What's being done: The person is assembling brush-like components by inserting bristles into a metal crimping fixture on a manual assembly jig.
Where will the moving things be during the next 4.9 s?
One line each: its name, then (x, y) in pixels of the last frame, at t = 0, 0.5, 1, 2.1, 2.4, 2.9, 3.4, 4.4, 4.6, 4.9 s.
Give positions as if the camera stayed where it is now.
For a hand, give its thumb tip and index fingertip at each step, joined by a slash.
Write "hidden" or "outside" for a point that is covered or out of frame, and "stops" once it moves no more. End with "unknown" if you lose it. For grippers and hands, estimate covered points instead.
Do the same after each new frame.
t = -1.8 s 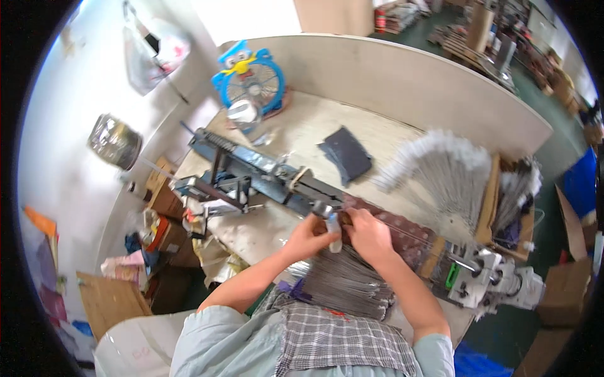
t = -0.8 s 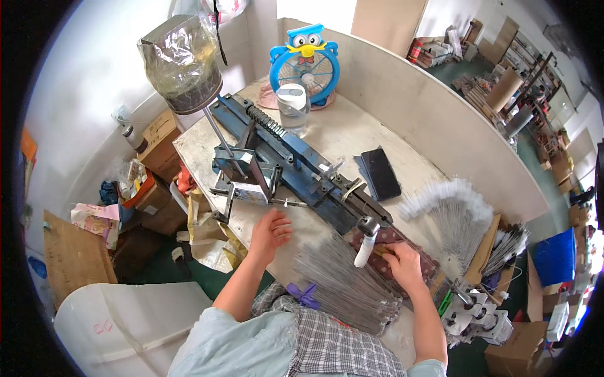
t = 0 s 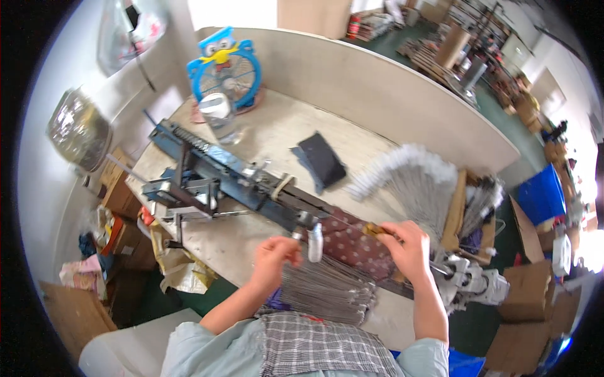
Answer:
small yellow bristle clip tool: (374, 230) (380, 246) (354, 220) (352, 227) (349, 226) (347, 221) (347, 228) stops
white bristle tuft: hidden (369, 230) (344, 220) (344, 221) (340, 223) (347, 225) (357, 229) stops
black bristle dispenser crank: (174, 244) (174, 244) (174, 244) (174, 244) (174, 244) (174, 244) (174, 244) (162, 242) (150, 220) (171, 244)
left hand: (291, 243)/(297, 248) (359, 235)/(363, 240) (338, 223)/(345, 230) (334, 225)/(337, 223) (337, 225)/(338, 222) (339, 226)/(341, 224) (318, 216)/(339, 218) (162, 225)/(171, 229) (143, 220)/(153, 222) (187, 229)/(197, 230)
right hand: (384, 238)/(384, 227) (385, 248)/(384, 239) (355, 221)/(355, 218) (354, 235)/(355, 224) (351, 235)/(351, 222) (355, 236)/(358, 223) (364, 239)/(368, 229) outside outside (218, 368)/(182, 330)

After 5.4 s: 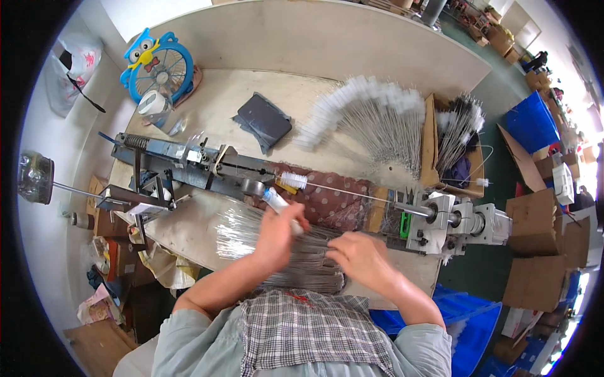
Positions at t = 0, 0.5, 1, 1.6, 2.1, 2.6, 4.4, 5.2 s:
small yellow bristle clip tool: (286, 186) (286, 186) (286, 186) (286, 186) (286, 186) (286, 186) hidden (292, 197)
white-wrapped clamp lever: (281, 207) (222, 192) (222, 192) (222, 192) (222, 192) (222, 192) (271, 202) (265, 206)
wire brush stem: (338, 190) (338, 190) (342, 195) (358, 176) (371, 161) hidden hidden hidden
wire brush stem: hidden hidden hidden hidden hidden (289, 211) (364, 195) hidden
white bristle tuft: (293, 180) (293, 180) (307, 191) hidden hidden hidden hidden hidden
left hand: (298, 206)/(298, 209) (244, 205)/(265, 224) (365, 205)/(371, 195) (354, 203)/(358, 188) (271, 228)/(273, 222) (280, 221)/(284, 219) (293, 211)/(287, 205) (182, 202)/(191, 204)
right hand: (326, 263)/(332, 256) (334, 248)/(338, 243) (347, 247)/(348, 243) (363, 237)/(362, 231) (395, 191)/(394, 186) (293, 185)/(294, 179) (283, 184)/(284, 180) (297, 202)/(304, 197)

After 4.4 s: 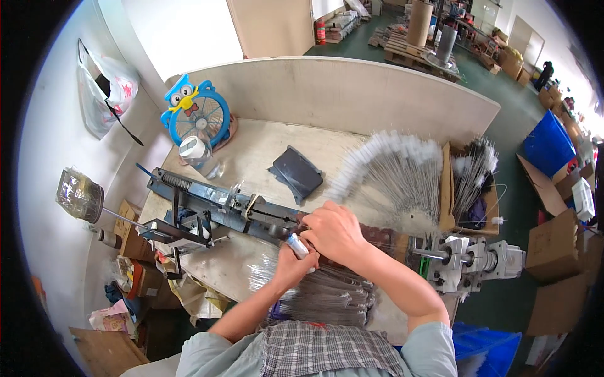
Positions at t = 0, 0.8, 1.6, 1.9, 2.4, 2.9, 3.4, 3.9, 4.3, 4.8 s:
small yellow bristle clip tool: hidden (318, 244) (354, 242) (340, 240) (322, 230) (315, 228) (318, 227) (311, 222) (314, 223) (317, 236)
wire brush stem: (382, 241) hidden (354, 244) stops
white bristle tuft: hidden hidden (337, 234) (313, 225) (315, 225) (310, 225) (315, 225) (317, 228) (316, 227) (321, 229)
left hand: (318, 256)/(312, 251) (213, 242)/(221, 245) (335, 238)/(342, 241) (312, 232)/(318, 233) (310, 230)/(321, 238) (296, 227)/(311, 226) (314, 230)/(315, 228) (306, 230)/(312, 227) (312, 230)/(316, 225) (293, 225)/(314, 223)
right hand: (309, 233)/(311, 229) (321, 248)/(328, 244) (362, 242)/(361, 233) (354, 242)/(353, 232) (326, 225)/(327, 223) (314, 230)/(314, 215) (330, 238)/(326, 227) (324, 237)/(321, 224) (325, 237)/(326, 225) (335, 237)/(338, 225)

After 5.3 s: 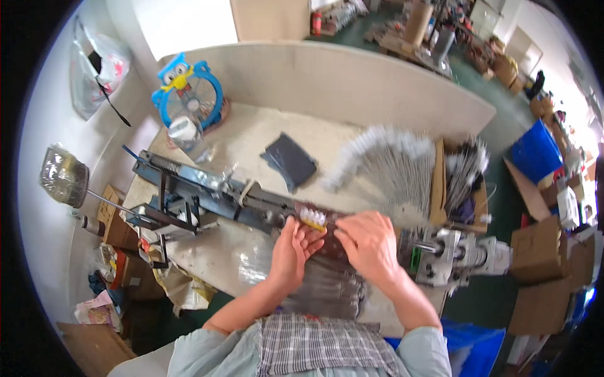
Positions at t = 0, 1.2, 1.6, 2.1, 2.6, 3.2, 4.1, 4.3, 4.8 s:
small yellow bristle clip tool: (314, 225) (314, 225) (314, 225) (314, 225) (314, 225) (314, 226) (315, 227) (306, 233) (307, 242)
white-wrapped clamp lever: (293, 240) (293, 240) (297, 241) (264, 233) (264, 233) (264, 233) (290, 235) (287, 239) (288, 241)
wire brush stem: (359, 234) (359, 234) (359, 234) (359, 234) (375, 199) hidden hidden hidden hidden
wire brush stem: hidden hidden hidden hidden hidden (373, 234) (355, 231) stops
left hand: (289, 217)/(312, 216) (254, 246)/(261, 240) (291, 223)/(307, 236) (294, 263)/(308, 276) (380, 218)/(385, 212) (264, 241)/(271, 240) (300, 244)/(295, 241) (282, 246)/(274, 240) (201, 231)/(206, 233)
right hand: (341, 232)/(343, 223) (362, 270)/(362, 269) (362, 274)/(357, 266) (441, 243)/(437, 234) (404, 230)/(402, 222) (298, 215)/(302, 214) (324, 240)/(320, 229) (309, 244)/(308, 232) (313, 246)/(314, 237)

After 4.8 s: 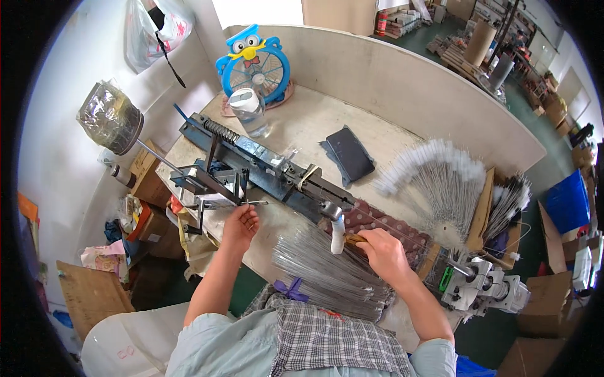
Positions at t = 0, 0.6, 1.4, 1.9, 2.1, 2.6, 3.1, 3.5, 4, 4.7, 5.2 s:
small yellow bristle clip tool: (355, 239) (398, 235) (369, 220) (372, 218) (371, 208) (368, 209) (367, 210) (368, 209) (368, 222) stops
white bristle tuft: hidden (389, 232) (362, 212) (365, 212) (359, 209) (363, 214) (370, 217) (369, 215) (374, 219) stops
black bristle dispenser crank: (193, 230) (193, 230) (193, 230) (193, 230) (193, 230) (193, 230) (193, 230) (193, 230) (193, 230) (187, 215) (196, 230)
left hand: (245, 205)/(249, 209) (384, 232)/(389, 235) (360, 215)/(369, 225) (355, 214)/(363, 218) (357, 215)/(360, 213) (359, 216)/(361, 214) (361, 218)/(367, 214) (358, 214)/(365, 211) (332, 208)/(362, 214) (177, 211)/(185, 211) (258, 228)/(265, 226)
right hand: (359, 244)/(362, 236) (406, 241)/(408, 231) (376, 216)/(375, 210) (372, 222)/(377, 206) (372, 223)/(373, 212) (374, 226)/(373, 213) (375, 224)/(381, 210) (376, 226)/(380, 215) (386, 237)/(390, 229) (386, 285)/(388, 283) (392, 284)/(392, 280)

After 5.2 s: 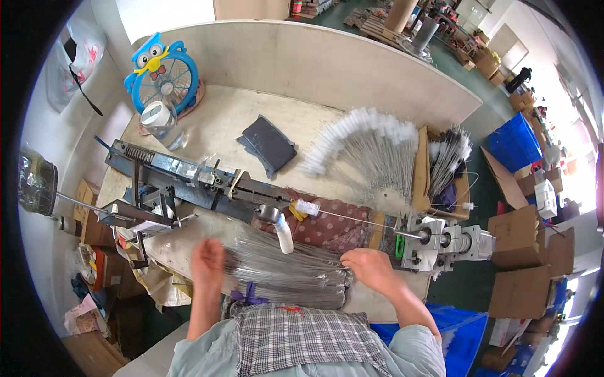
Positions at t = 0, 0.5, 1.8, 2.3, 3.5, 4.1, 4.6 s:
small yellow bristle clip tool: (297, 212) (297, 212) (297, 212) hidden (291, 222) (301, 229) (338, 212)
white-wrapped clamp lever: (284, 234) (276, 233) (231, 222) (236, 223) (271, 230) stops
wire brush stem: hidden hidden hidden (351, 220) (330, 210) stops
white bristle tuft: hidden hidden hidden hidden hidden (191, 223) (323, 209)
left hand: (199, 244)/(205, 240) (279, 215)/(291, 225) (341, 233)/(346, 219) (224, 211)/(248, 221) (221, 216)/(221, 217) (192, 228)/(196, 229) (320, 217)/(325, 217)
right hand: (346, 264)/(344, 260) (355, 262)/(350, 254) (349, 222)/(350, 217) (278, 205)/(283, 202) (294, 223)/(295, 218) (313, 233)/(307, 221) (350, 215)/(350, 205)

